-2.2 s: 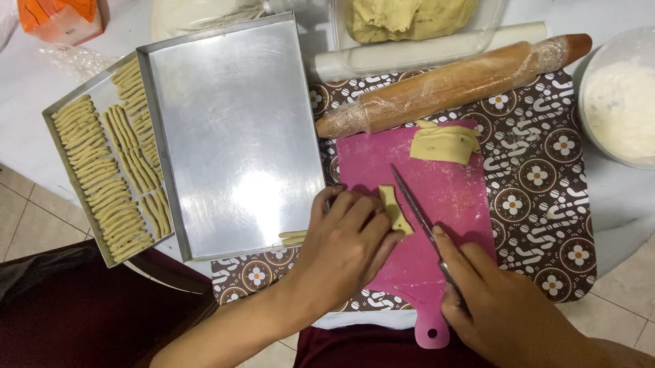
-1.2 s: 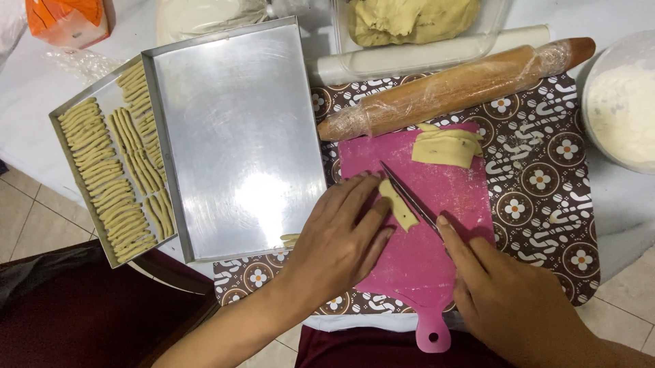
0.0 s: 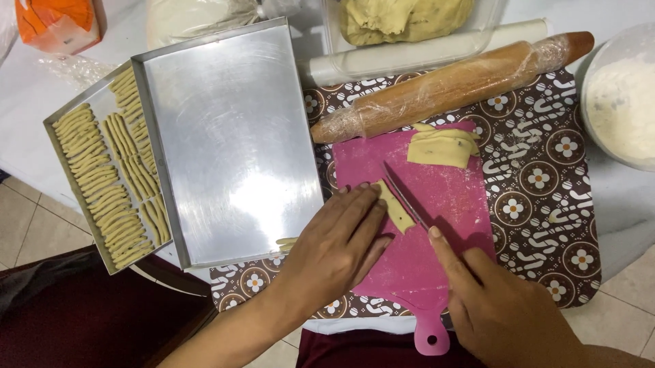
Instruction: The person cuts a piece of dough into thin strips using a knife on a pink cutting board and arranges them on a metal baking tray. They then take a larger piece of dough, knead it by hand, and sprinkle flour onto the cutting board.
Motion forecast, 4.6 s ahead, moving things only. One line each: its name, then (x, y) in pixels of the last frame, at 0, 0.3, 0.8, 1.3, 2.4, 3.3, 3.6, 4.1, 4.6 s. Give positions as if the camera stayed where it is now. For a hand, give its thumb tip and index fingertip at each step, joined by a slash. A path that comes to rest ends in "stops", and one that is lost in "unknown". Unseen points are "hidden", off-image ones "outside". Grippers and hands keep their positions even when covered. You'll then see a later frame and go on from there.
kitchen knife: (412, 206) (410, 215) (410, 217) (408, 214) (406, 212) (407, 211) (413, 216) (413, 222) (414, 222)
left hand: (392, 239)/(386, 204) (398, 240)/(390, 203) (403, 239)/(393, 201) (405, 236)/(395, 200) (416, 235)/(393, 203) (410, 230)/(394, 201) stops
right hand: (456, 287)/(434, 231) (457, 291)/(428, 241) (458, 286)/(429, 239) (455, 287)/(427, 239) (450, 287)/(424, 234) (453, 291)/(427, 235) (464, 292)/(430, 243) (460, 291)/(434, 243) (471, 292)/(433, 240)

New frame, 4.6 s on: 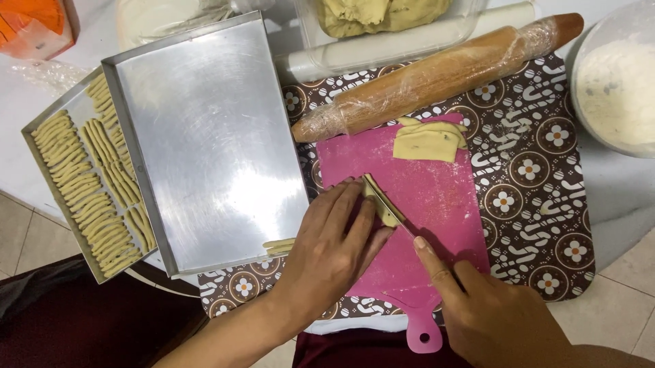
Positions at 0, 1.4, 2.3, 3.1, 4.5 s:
kitchen knife: (401, 220) (398, 218) (403, 224) (435, 252) (394, 215)
left hand: (393, 229)/(372, 202) (391, 229)/(370, 201) (390, 229)/(369, 201) (386, 229)/(368, 200) (382, 229)/(359, 200)
right hand: (460, 290)/(420, 238) (452, 295)/(415, 240) (466, 296)/(424, 244) (496, 323)/(465, 279) (451, 282)/(415, 236)

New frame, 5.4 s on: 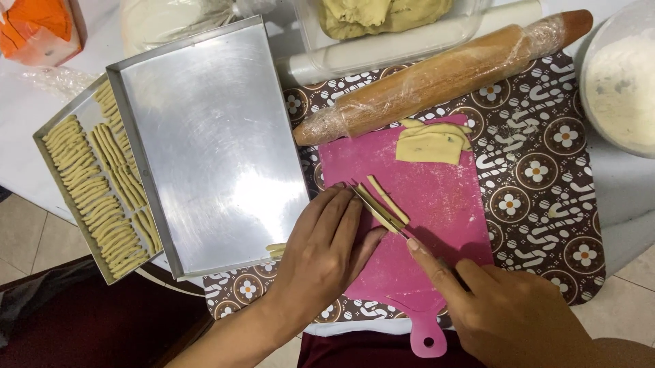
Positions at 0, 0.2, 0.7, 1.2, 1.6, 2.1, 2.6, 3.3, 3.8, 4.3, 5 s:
kitchen knife: (391, 222) (391, 222) (390, 223) (389, 220) (390, 221) (390, 221) (387, 215) (392, 218) (395, 218) (404, 221) (406, 228)
left hand: (388, 230)/(361, 201) (388, 229)/(361, 202) (388, 227)/(363, 200) (389, 226)/(364, 199) (391, 225)/(365, 198) (389, 226)/(363, 199) (390, 226)/(363, 197) (385, 227)/(360, 200) (383, 226)/(360, 199) (387, 227)/(359, 200) (392, 230)/(357, 187)
right hand: (467, 284)/(414, 240) (464, 281)/(415, 237) (459, 290)/(414, 241) (459, 296)/(411, 239) (461, 302)/(414, 240) (460, 293)/(415, 238) (446, 288)/(406, 237) (456, 288)/(414, 244) (456, 282)/(420, 244) (461, 284)/(431, 244) (458, 299)/(430, 251)

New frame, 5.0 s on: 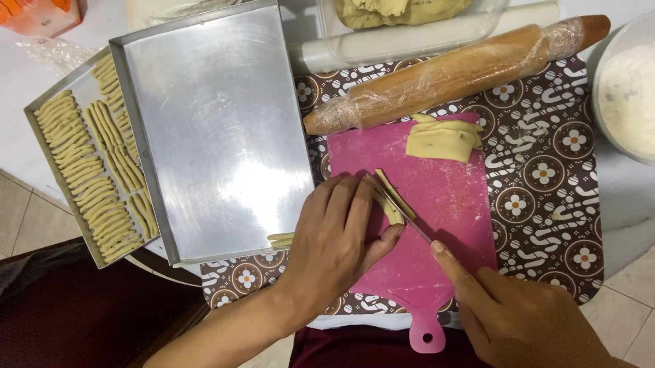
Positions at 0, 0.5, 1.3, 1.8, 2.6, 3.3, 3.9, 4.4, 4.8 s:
kitchen knife: (413, 224) (413, 226) (418, 229) (410, 216) (409, 232) (409, 234) (406, 232) (405, 231) (410, 237)
right hand: (462, 296)/(437, 248) (458, 298)/(438, 253) (464, 302)/(442, 257) (462, 283)/(430, 238) (457, 303)/(429, 260) (465, 302)/(430, 261) (465, 305)/(427, 254) (462, 298)/(428, 249) (468, 305)/(435, 260)

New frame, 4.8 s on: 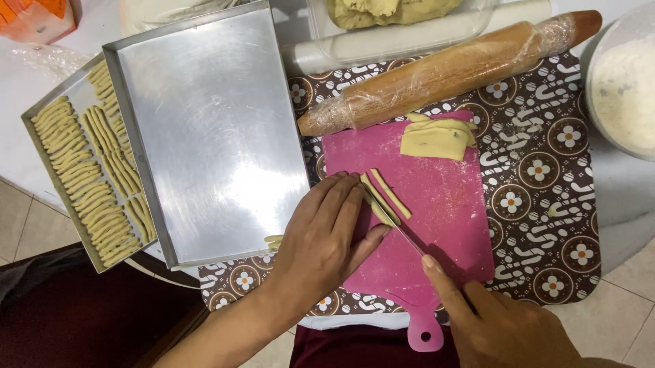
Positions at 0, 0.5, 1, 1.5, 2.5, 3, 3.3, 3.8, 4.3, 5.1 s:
kitchen knife: (405, 236) (394, 219) (419, 248) (390, 216) (417, 245) (429, 250) (416, 251) (404, 244) (394, 231) (386, 225)
small flat piece of dough: (378, 203) (378, 203) (378, 203) (378, 203) (377, 212) (379, 216) (373, 223) (367, 224) (362, 216) (363, 215)
left hand: (392, 227)/(364, 186) (388, 224)/(362, 184) (389, 226)/(360, 187) (386, 226)/(361, 190) (377, 219)/(359, 188) (353, 221)/(363, 200) (346, 219)/(360, 204) (375, 256)/(356, 216) (378, 244)/(349, 206) (378, 248)/(355, 220)
right hand: (464, 304)/(430, 259) (452, 280)/(414, 236) (487, 318)/(442, 278) (442, 282)/(412, 235) (486, 312)/(448, 276) (498, 321)/(461, 283) (476, 313)/(442, 279) (454, 309)/(429, 268) (445, 300)/(419, 256) (435, 291)/(405, 248)

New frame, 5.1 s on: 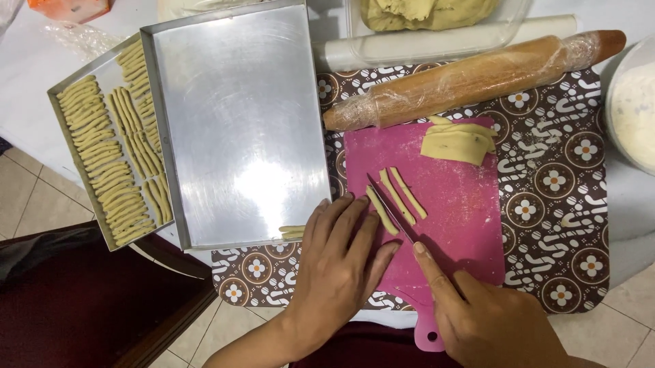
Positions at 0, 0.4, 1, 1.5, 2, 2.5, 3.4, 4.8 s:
left hand: (396, 242)/(376, 213) (392, 245)/(374, 206) (394, 244)/(375, 207) (392, 242)/(375, 208) (389, 233)/(376, 211) stops
right hand: (446, 291)/(420, 246) (441, 290)/(422, 248) (430, 293)/(411, 251) (426, 299)/(409, 250) (422, 300)/(406, 250) (428, 290)/(408, 247) (426, 292)/(409, 250) (434, 295)/(412, 252)

